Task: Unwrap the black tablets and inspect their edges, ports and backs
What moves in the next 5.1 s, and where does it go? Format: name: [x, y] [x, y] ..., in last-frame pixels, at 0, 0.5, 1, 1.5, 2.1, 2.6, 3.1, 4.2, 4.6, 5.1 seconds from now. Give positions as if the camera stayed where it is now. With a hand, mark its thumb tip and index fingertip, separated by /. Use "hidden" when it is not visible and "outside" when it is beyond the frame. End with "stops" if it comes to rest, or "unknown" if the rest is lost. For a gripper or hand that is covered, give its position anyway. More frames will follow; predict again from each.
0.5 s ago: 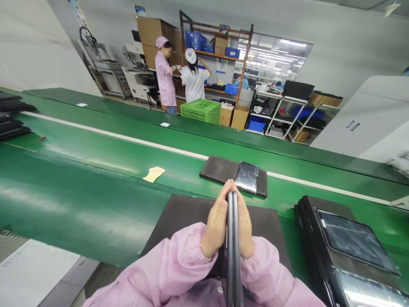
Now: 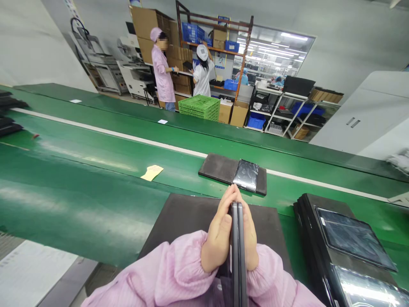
black tablet in clear film: [242, 254] [242, 239] [242, 221] [246, 228] [254, 252] [247, 262] [240, 243] [232, 212] [229, 203] [231, 227]
black tablet in clear film: [235, 254] [235, 238] [235, 221] [237, 229] [246, 249] [238, 258] [233, 242] hidden hidden hidden
left hand: [228, 211]/[237, 192] [229, 193]/[235, 181] [230, 184]/[234, 175] [229, 232]/[230, 211] [235, 223]/[237, 194] [234, 196]/[235, 180] [232, 194]/[233, 181] unknown
right hand: [243, 212]/[233, 195] [241, 194]/[231, 182] [241, 185]/[231, 177] unknown

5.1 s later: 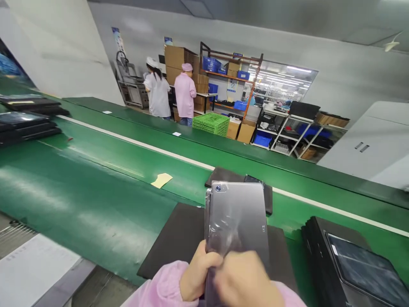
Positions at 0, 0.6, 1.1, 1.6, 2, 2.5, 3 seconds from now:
black tablet in clear film: [238, 239] [238, 246] [245, 256] [271, 256] [271, 261] stops
black tablet in clear film: hidden [206, 237] [194, 248] [196, 233] [223, 242] [250, 249] [237, 224]
right hand: [227, 258]/[231, 275] [254, 269]/[263, 283] [269, 247]/[263, 242] [255, 259]/[251, 242] [257, 232]/[266, 246] outside [236, 269]/[242, 235]

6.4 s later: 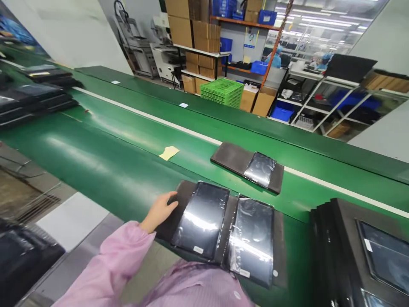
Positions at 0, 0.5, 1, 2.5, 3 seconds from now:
black tablet in clear film: outside [307, 272] stops
left hand: [179, 201]/[180, 194] [182, 230]/[187, 214] [175, 235]/[179, 237] [226, 248]/[236, 243] [238, 240]/[236, 226]

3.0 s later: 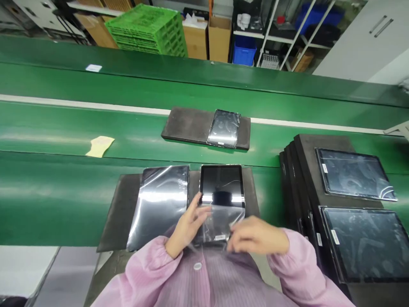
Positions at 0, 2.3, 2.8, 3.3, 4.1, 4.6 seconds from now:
black tablet in clear film: [160, 206] [142, 187] [126, 190] [147, 215] [133, 257] [155, 215]
black tablet in clear film: [222, 200] hidden hidden [184, 178] [179, 223] [176, 198]
left hand: [206, 213]/[204, 199] [152, 202]/[153, 193] [137, 209]/[135, 197] [116, 233]/[135, 208] [102, 281]/[124, 240] [130, 221]/[138, 205]

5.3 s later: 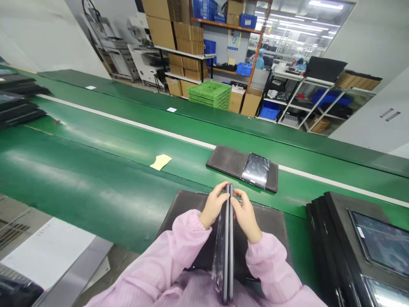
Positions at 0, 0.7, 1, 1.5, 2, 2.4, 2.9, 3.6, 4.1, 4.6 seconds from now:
black tablet in clear film: [226, 243] [225, 240] [225, 241] [225, 239] [225, 240] [225, 238] [225, 233] [230, 249] [231, 210] [235, 231]
black tablet in clear film: [231, 243] [230, 240] [229, 241] [230, 239] [230, 239] [230, 237] [230, 233] [237, 249] [237, 210] [241, 232]
left hand: [228, 193]/[228, 182] [227, 193]/[229, 184] [227, 192]/[229, 185] [227, 199]/[228, 184] [228, 201]/[229, 183] [229, 201]/[229, 182] [219, 244]/[220, 219] [229, 194]/[236, 183] [228, 175]/[235, 171] [234, 202]/[237, 179]
right hand: [231, 198]/[232, 192] [229, 192]/[230, 186] [229, 192]/[230, 186] [229, 200]/[230, 186] [228, 201]/[229, 185] [229, 201]/[230, 183] [235, 238]/[233, 222] [240, 191]/[235, 182] [237, 173]/[234, 170] [249, 211]/[250, 189]

